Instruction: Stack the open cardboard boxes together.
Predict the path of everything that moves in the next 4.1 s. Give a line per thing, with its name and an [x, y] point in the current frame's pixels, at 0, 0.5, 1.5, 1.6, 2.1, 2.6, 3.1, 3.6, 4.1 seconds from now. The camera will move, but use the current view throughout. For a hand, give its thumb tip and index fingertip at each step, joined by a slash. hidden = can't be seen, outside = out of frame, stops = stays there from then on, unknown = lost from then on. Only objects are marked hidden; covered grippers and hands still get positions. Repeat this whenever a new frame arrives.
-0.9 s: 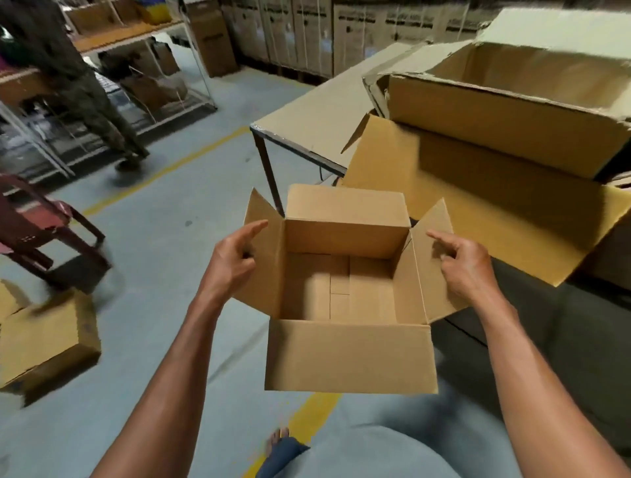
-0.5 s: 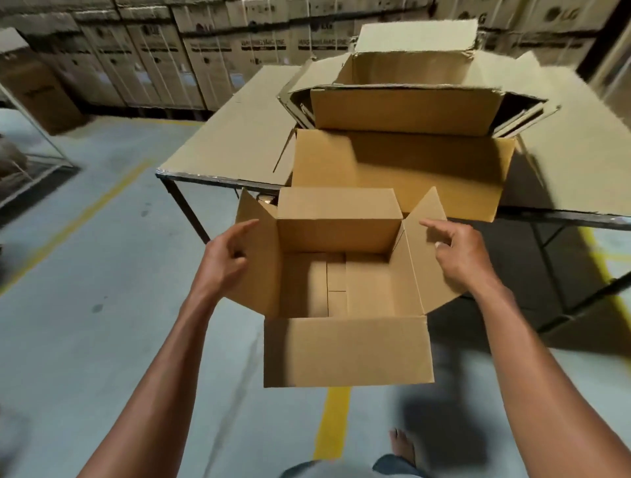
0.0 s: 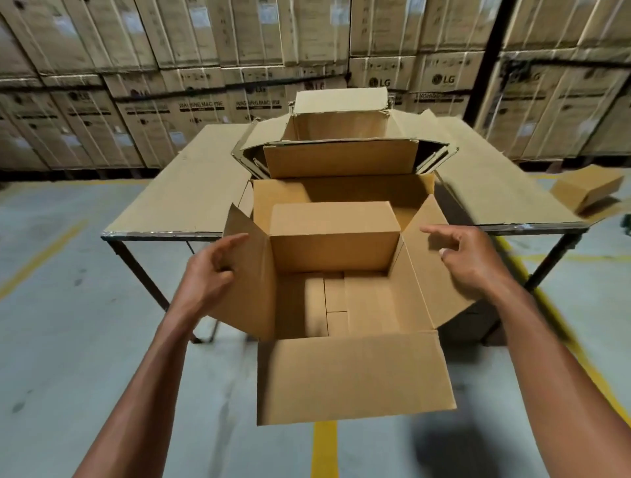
small open brown cardboard box: [345, 299] [365, 221] [357, 45] [351, 42] [338, 57] [339, 91] [338, 104] [343, 129] [339, 136]
left hand: [228, 274]/[248, 234] [219, 177]/[244, 127] [246, 6]/outside [247, 6]/outside [259, 23]/outside [271, 60]/[283, 46] [274, 67]/[287, 52] [290, 109]/[298, 104] [293, 130]/[300, 122]
right hand: [445, 252]/[425, 222] [507, 148]/[475, 110] outside outside [416, 25]/[404, 4] [411, 53]/[395, 45] [398, 58]/[381, 55] [396, 102]/[381, 104] [388, 126]/[375, 127]

